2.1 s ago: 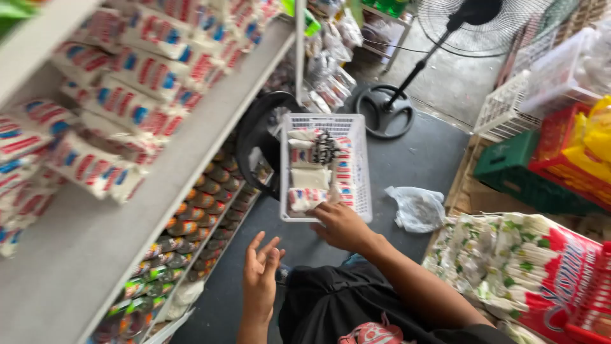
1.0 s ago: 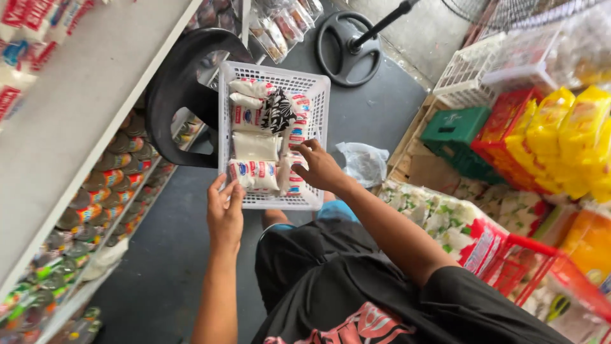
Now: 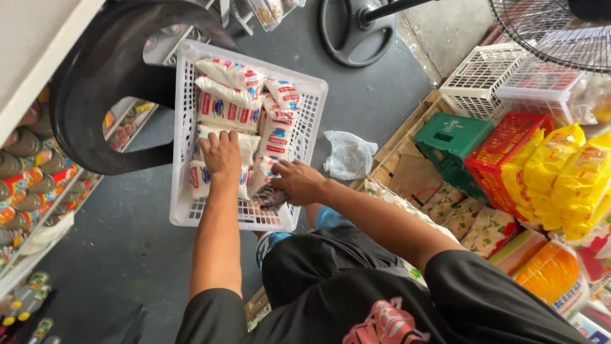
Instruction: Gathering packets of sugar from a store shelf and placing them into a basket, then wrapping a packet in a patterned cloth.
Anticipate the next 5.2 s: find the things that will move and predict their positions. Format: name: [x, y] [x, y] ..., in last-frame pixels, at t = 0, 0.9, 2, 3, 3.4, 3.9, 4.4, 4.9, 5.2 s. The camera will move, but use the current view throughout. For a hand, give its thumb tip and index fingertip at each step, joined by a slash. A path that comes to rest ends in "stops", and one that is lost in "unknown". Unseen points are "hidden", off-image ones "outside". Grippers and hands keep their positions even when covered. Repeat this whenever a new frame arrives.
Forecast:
black-and-white patterned cloth: [270, 196] [258, 188] [259, 248] [231, 286] [189, 279] [195, 242] [238, 238] [228, 272] [240, 274]
Victoria sugar packet: [229, 145] [234, 251] [218, 267] [235, 235] [203, 250] [184, 256] [161, 286] [163, 307] [161, 340]
left hand: [232, 145]/[231, 135] [251, 268]/[231, 271] [233, 290]/[212, 281] [208, 237]/[225, 221] [180, 260]/[190, 244] [159, 283]/[148, 271] outside/[75, 314] outside/[51, 319] outside/[109, 337]
right hand: [285, 198]/[275, 188] [275, 201]/[254, 185] [266, 244]/[271, 239] [266, 299]/[245, 288] [197, 315]/[192, 236] [203, 274]/[197, 216] [250, 250]/[232, 218] [221, 301]/[206, 257] [233, 295]/[234, 268]

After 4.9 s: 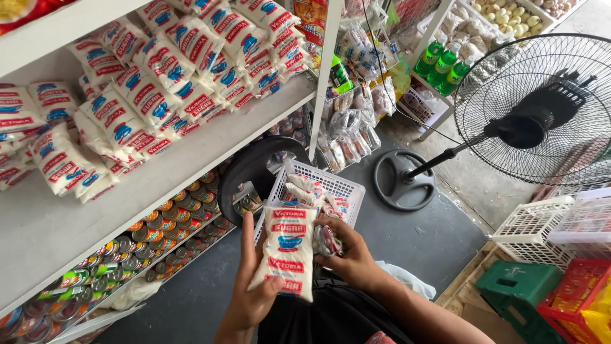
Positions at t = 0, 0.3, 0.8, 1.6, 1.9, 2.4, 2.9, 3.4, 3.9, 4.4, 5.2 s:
black-and-white patterned cloth: [327, 240] [332, 249] [322, 240] [301, 278] [304, 189] [298, 238] [302, 210] [286, 270] [288, 289] [287, 198] [327, 230]
Victoria sugar packet: [286, 250] [284, 263] [282, 251] [277, 242] [279, 238] [274, 234] [268, 233] [279, 246] [275, 240] [289, 242] [296, 247]
left hand: [280, 279]/[251, 216] [227, 291]/[273, 231] [278, 254]/[247, 231] [270, 243]/[273, 229] [273, 231]/[273, 215] [266, 231]/[261, 206] [220, 230]/[261, 202] [245, 226]/[288, 211] [241, 226]/[280, 209] [251, 227]/[286, 207] [271, 223]/[294, 210]
right hand: [319, 260]/[318, 222] [326, 263]/[331, 237] [311, 262]/[329, 207] [310, 284]/[298, 261] [306, 204]/[305, 176] [307, 240]/[298, 218] [302, 226]/[299, 196] [303, 267]/[282, 258] [302, 288]/[279, 273] [298, 209]/[287, 185] [337, 229]/[323, 215]

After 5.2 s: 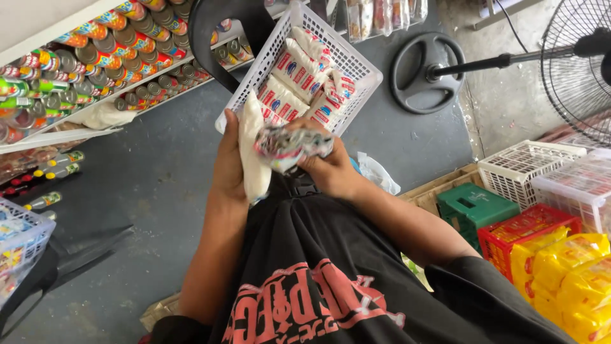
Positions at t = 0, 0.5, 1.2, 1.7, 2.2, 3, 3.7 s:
black-and-white patterned cloth: [292, 145] [257, 192] [273, 140] [289, 113] [248, 212] [243, 184] [278, 110]
Victoria sugar packet: [253, 148] [240, 162] [257, 168] [245, 136] [243, 134] [254, 157] [220, 186]
left hand: [226, 110]/[265, 100] [211, 131]/[227, 119] [248, 132]/[237, 121] [186, 128]/[227, 94] [198, 111]/[261, 96] [217, 122]/[261, 118] [183, 171]/[218, 160]
right hand: [303, 151]/[292, 126] [271, 200]/[244, 182] [288, 147]/[269, 121] [275, 134]/[276, 107] [264, 215]/[239, 202] [251, 198]/[232, 180] [271, 164]/[264, 162]

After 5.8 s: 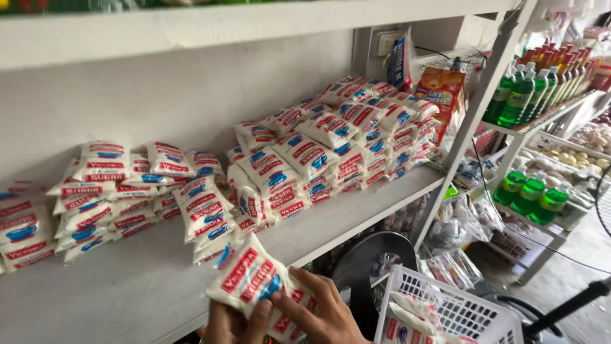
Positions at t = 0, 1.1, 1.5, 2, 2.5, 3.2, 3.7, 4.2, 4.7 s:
Victoria sugar packet: [264, 290] [338, 119] hidden hidden hidden hidden hidden hidden hidden
left hand: [251, 327]/[228, 293] [265, 290]/[252, 270] outside outside outside outside outside [441, 311]/[440, 297] [439, 341]/[435, 335]
right hand: [286, 320]/[277, 295] [303, 161]/[312, 129] [305, 161]/[326, 127] outside outside outside outside outside outside

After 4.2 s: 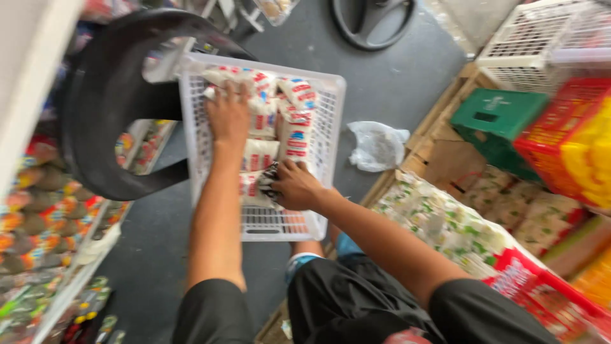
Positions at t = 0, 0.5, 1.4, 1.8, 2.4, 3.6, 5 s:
black-and-white patterned cloth: [271, 182] [290, 179] [310, 217] outside outside outside outside
Victoria sugar packet: [256, 156] [261, 153] [246, 194] [226, 280] [222, 254] hidden [224, 275]
left hand: [240, 100]/[239, 82] [238, 132]/[236, 125] [247, 213]/[248, 202] [201, 318]/[196, 270] outside/[187, 305] [155, 339]/[198, 279] outside/[215, 302]
right hand: [283, 197]/[278, 188] [306, 183]/[303, 175] [330, 215]/[318, 203] outside outside/[246, 334] outside outside/[254, 323]

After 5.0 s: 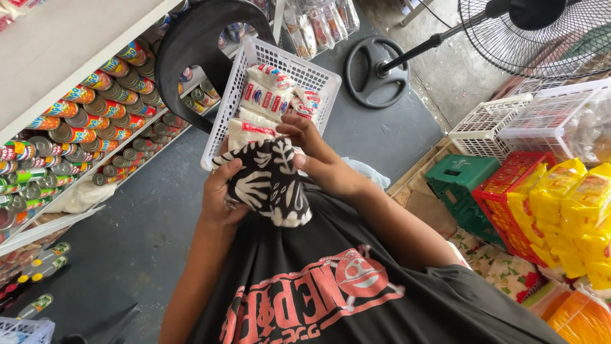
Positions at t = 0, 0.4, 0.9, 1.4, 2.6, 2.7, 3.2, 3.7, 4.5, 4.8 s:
black-and-white patterned cloth: [267, 180] [270, 175] [278, 153] [268, 203] [306, 144] [313, 139] [333, 142] [335, 142] [323, 125] [331, 147]
Victoria sugar packet: [252, 143] [256, 142] [245, 162] [236, 153] [288, 163] [291, 161] [296, 157] [302, 168] [297, 169] [285, 163]
left hand: [238, 162]/[248, 135] [216, 150]/[247, 128] [225, 156]/[235, 120] [178, 146]/[226, 112] [286, 158]/[261, 134] [280, 155]/[262, 132] [278, 153]/[282, 125] [294, 153]/[290, 134] [291, 153]/[282, 131] [247, 158]/[269, 132]
right hand: [294, 168]/[282, 121] [291, 157]/[286, 149] [282, 166]/[291, 134] [300, 197]/[277, 162] [302, 172]/[295, 108] [310, 161]/[302, 105] [340, 162]/[328, 127] [343, 158]/[337, 129] [332, 144]/[327, 115] [338, 160]/[330, 128]

